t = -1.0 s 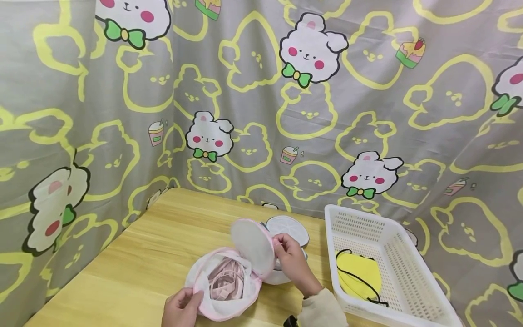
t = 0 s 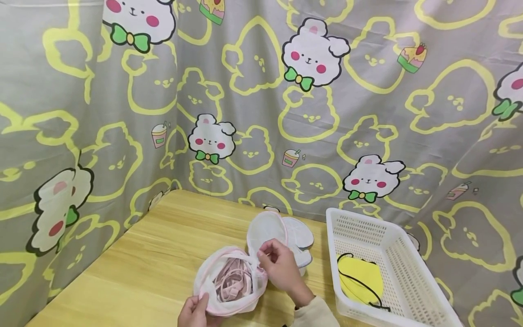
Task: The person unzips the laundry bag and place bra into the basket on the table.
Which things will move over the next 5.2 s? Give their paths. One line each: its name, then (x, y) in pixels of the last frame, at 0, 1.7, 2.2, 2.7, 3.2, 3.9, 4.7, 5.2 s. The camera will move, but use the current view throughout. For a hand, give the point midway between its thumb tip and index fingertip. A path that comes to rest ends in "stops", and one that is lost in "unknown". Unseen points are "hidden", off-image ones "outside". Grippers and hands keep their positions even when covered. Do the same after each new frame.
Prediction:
dusty pink bra: (232, 282) (228, 276) (225, 275) (226, 278) (224, 278) (226, 275) (229, 271) (230, 268)
right hand: (259, 254) (229, 293) (232, 290) (230, 291) (230, 284) (235, 281) (238, 275) (239, 271)

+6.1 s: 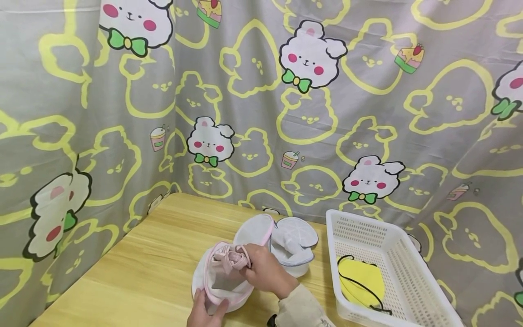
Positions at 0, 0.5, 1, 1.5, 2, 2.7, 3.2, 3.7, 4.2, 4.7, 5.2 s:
dusty pink bra: (231, 261) (234, 256) (237, 253) (239, 245) (249, 243) (269, 242) (283, 242) (301, 241) (317, 244) (337, 250) (357, 258)
right hand: (242, 268) (243, 264) (245, 261) (248, 254) (257, 251) (278, 252) (293, 251) (311, 252) (326, 253) (346, 261) (365, 270)

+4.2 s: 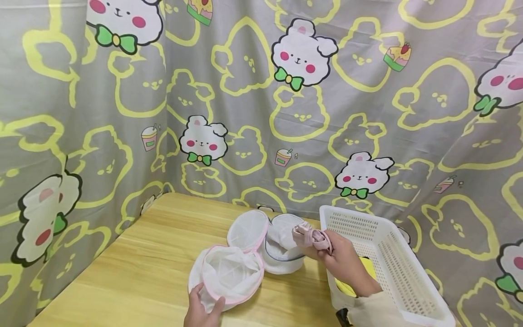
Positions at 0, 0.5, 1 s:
dusty pink bra: (312, 240) (331, 245) (351, 251)
right hand: (321, 248) (341, 255) (359, 263)

